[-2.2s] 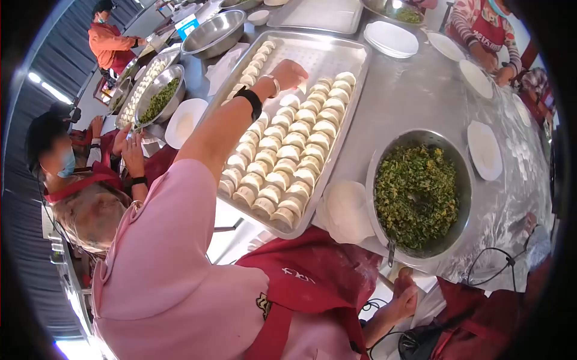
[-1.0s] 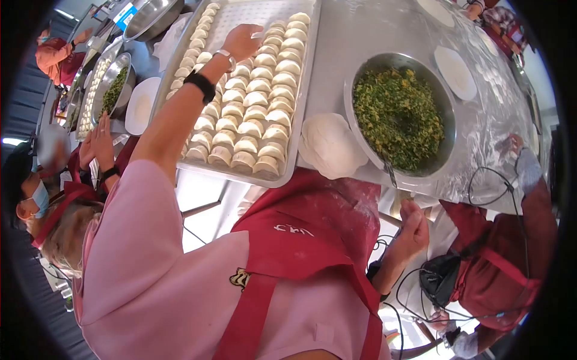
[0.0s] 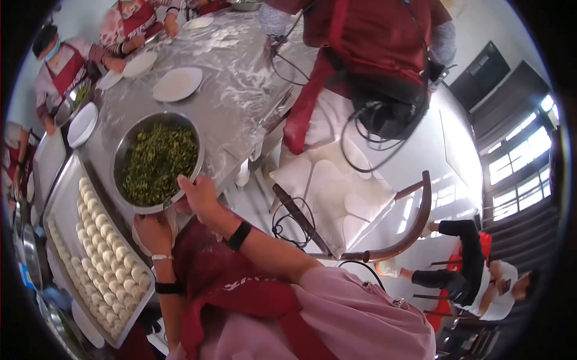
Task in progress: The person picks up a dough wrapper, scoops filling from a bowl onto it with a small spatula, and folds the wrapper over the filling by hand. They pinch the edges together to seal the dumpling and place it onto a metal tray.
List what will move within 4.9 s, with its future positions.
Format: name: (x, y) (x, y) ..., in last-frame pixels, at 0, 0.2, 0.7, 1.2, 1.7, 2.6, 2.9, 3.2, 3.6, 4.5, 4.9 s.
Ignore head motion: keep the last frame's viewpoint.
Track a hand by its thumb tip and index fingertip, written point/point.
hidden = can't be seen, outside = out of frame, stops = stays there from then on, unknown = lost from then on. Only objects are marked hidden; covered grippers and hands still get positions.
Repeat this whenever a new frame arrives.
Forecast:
round dough wrapper: hidden hidden (156, 222) (147, 239) (156, 245) (146, 242) (144, 235) (141, 226) (132, 220) (127, 192) (134, 206)
small metal spatula: (168, 203) (168, 203) (168, 203) (168, 203) (173, 209) (182, 150) (176, 145) (167, 162) (166, 162) (139, 191) (157, 173)
left hand: (160, 215)/(154, 206) (161, 216)/(155, 208) (158, 224)/(152, 215) (144, 242)/(140, 233) (146, 247)/(146, 233) (138, 236)/(143, 227) (139, 225)/(143, 220) (133, 226)/(136, 212) (123, 223)/(126, 209) (111, 190)/(118, 181) (115, 205)/(127, 191)
right hand: (181, 176)/(181, 185) (187, 170)/(186, 178) (195, 167)/(198, 180) (195, 190)/(197, 197) (179, 210)/(173, 201) (183, 140)/(184, 138) (168, 140)/(169, 136) (161, 155)/(163, 154) (165, 153)/(167, 153) (143, 201)/(138, 198) (161, 159)/(162, 156)

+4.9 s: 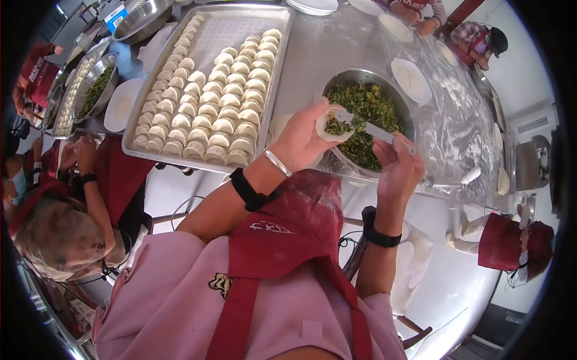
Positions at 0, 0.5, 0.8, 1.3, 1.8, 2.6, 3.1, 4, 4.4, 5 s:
round dough wrapper: (335, 124) (329, 130) (332, 135) (333, 133) (330, 133) (342, 152) (345, 156) (339, 148) (337, 149) (332, 156)
small metal spatula: (373, 130) (368, 135) (366, 141) (379, 142) (382, 145) hidden hidden hidden hidden hidden
left hand: (322, 100)/(344, 108) (317, 104)/(339, 113) (323, 109)/(344, 119) (324, 110)/(342, 116) (321, 111)/(339, 116) (340, 139)/(353, 136) (355, 164)/(361, 152) (341, 154)/(348, 134) (337, 155)/(344, 136) (332, 159)/(342, 140)
right hand: (401, 138)/(397, 133) (396, 139)/(391, 135) (390, 140)/(385, 137) (405, 148)/(402, 142) (405, 152)/(401, 148) (351, 166)/(353, 161) (358, 150)/(360, 144) (354, 151)/(359, 141) (350, 153)/(356, 141) (341, 158)/(351, 146)

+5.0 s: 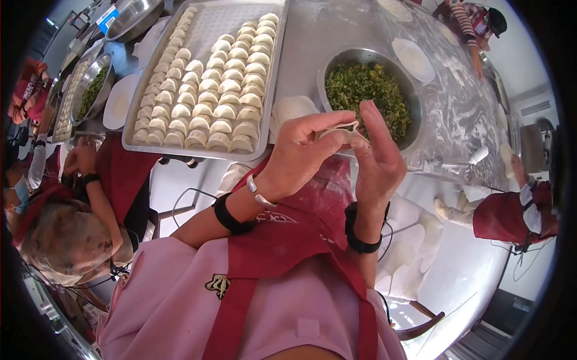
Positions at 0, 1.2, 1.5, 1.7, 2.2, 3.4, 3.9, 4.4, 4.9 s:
round dough wrapper: (341, 132) (349, 128) (347, 137) (346, 134) (345, 145) (343, 149) (333, 146) stops
left hand: (341, 135)/(349, 116) (351, 144)/(357, 115) (346, 149)/(353, 125) (344, 145)/(352, 122) (345, 154)/(357, 125) (340, 159)/(350, 132) (338, 154)/(343, 122) (324, 141)/(346, 125) (320, 140)/(346, 121)
right hand: (350, 134)/(359, 120) (358, 137)/(362, 128) (355, 140)/(361, 133) (348, 139)/(357, 124) (342, 143)/(351, 130) (332, 147)/(342, 132) (335, 146)/(340, 123) (335, 146)/(339, 119) (347, 142)/(351, 132)

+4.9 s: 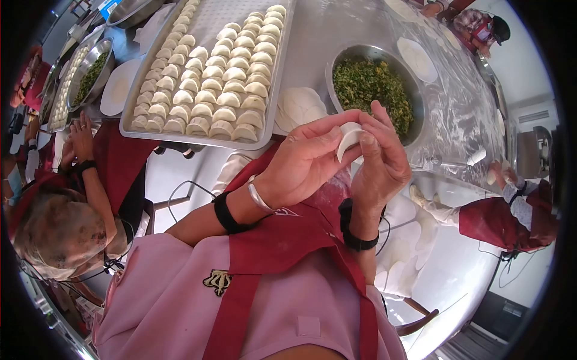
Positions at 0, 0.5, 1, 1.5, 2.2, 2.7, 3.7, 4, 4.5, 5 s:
round dough wrapper: (349, 139) (340, 149) (333, 161) (347, 146) (342, 158) (341, 169) (347, 163) (355, 154) (362, 95) hidden
left hand: (335, 129)/(359, 113) (328, 125)/(358, 127) (329, 120)/(360, 137) (331, 126)/(355, 130) (331, 127)/(356, 143) (338, 135)/(356, 153) (344, 137)/(368, 139) (346, 125)/(368, 129) (365, 87)/(370, 86) outside
right hand: (360, 134)/(365, 124) (346, 142)/(351, 131) (336, 163)/(339, 151) (347, 137)/(351, 127) (340, 140)/(342, 133) (336, 146)/(337, 136) (351, 149)/(349, 133) (357, 145)/(364, 119) (399, 136)/(395, 110) (415, 144)/(407, 133)

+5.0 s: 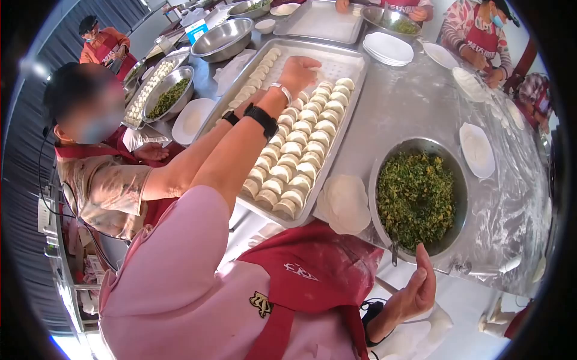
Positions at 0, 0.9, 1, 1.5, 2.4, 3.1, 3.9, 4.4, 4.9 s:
round dough wrapper: (346, 202) (346, 202) (346, 202) (346, 202) (341, 196) (349, 224) (382, 187) (381, 187) (371, 204)
small metal spatula: (395, 252) (395, 252) (395, 252) (395, 252) (434, 235) (422, 206) (430, 207) (399, 213) (399, 224)
left hand: (315, 74)/(320, 67) (309, 89)/(309, 85) (309, 95)/(311, 89) (344, 208)/(352, 197) (352, 226)/(361, 217) (340, 219)/(353, 212) (374, 179)/(386, 174) (370, 163)/(388, 171) (358, 181)/(378, 189)
right hand: (425, 268)/(425, 252) (425, 264)/(424, 249) (421, 269)/(423, 255) (407, 271)/(411, 249) (443, 232)/(445, 227) (434, 205)/(433, 202) (447, 216)/(444, 208) (413, 231)/(414, 223) (425, 233)/(421, 225)

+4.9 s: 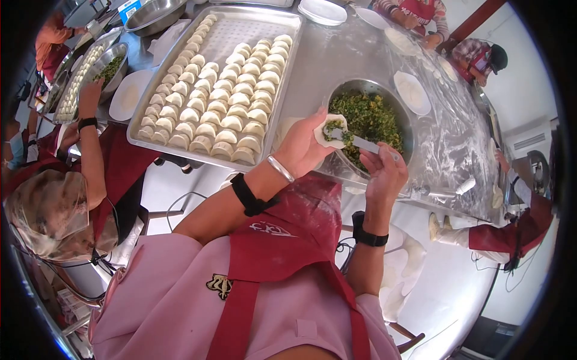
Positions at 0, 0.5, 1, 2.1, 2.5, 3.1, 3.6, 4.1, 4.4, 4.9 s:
round dough wrapper: (332, 130) (331, 137) (328, 140) (341, 151) (342, 139) (339, 143) (340, 148) (336, 157) (336, 157) (325, 160)
left hand: (319, 108)/(338, 114) (318, 113)/(340, 120) (319, 116)/(338, 122) (352, 161)/(357, 143) (343, 144)/(351, 125) (340, 152)/(345, 129) (337, 157)/(347, 135) (335, 164)/(344, 146) (335, 163)/(345, 140) (324, 164)/(338, 150)
right hand: (388, 147)/(381, 143) (387, 149)/(381, 145) (383, 153)/(377, 148) (354, 158)/(358, 152) (356, 146)/(370, 131) (353, 149)/(356, 139) (349, 153)/(356, 140) (343, 160)/(349, 154) (339, 161)/(348, 148) (331, 167)/(337, 155)

